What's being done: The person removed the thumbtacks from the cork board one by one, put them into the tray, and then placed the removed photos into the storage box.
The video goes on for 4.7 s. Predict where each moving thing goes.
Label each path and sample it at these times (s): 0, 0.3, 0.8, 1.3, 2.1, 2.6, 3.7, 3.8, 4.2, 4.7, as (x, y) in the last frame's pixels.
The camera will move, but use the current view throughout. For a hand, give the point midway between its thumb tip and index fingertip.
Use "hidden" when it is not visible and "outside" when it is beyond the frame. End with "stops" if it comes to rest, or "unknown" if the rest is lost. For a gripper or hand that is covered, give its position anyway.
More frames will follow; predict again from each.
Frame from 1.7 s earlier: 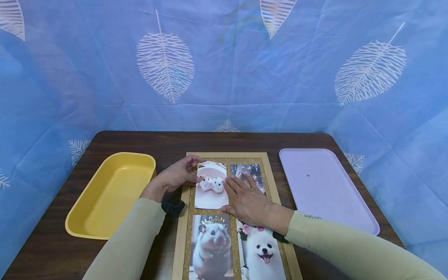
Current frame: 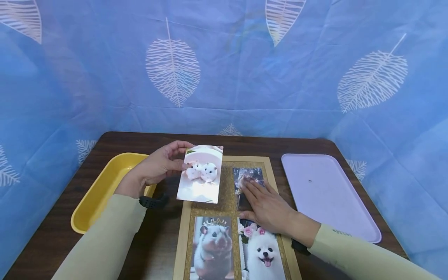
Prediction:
pink photo of two white hamsters: (201, 173) (174, 171) (132, 171) (126, 184) (132, 192) (132, 193) (133, 198) stops
left hand: (196, 157) (171, 154) (130, 154) (128, 167) (135, 176) (135, 178) (137, 170) (144, 167) (175, 167) (217, 173)

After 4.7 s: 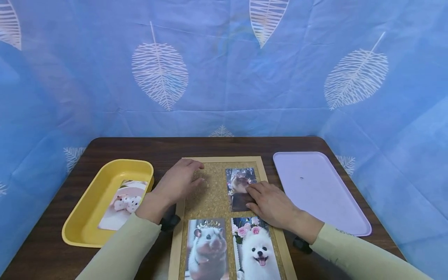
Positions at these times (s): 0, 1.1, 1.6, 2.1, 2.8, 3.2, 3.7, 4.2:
left hand: (209, 175) (239, 193) stops
right hand: (252, 197) (257, 198) (257, 198) (257, 198) (262, 179) (253, 167) (242, 170) (242, 172)

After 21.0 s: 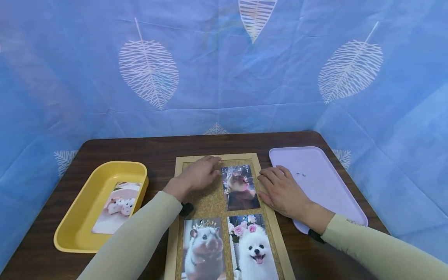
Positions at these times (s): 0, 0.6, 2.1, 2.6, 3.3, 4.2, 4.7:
dark photo of a brown animal: (240, 187) (240, 187) (240, 187) (241, 187) (241, 186) (226, 174) (189, 172)
left hand: (226, 165) (225, 153) (226, 149) (231, 159) (235, 173) (219, 162) (184, 159)
right hand: (264, 185) (257, 197) (257, 199) (256, 197) (257, 197) (262, 196) (264, 196)

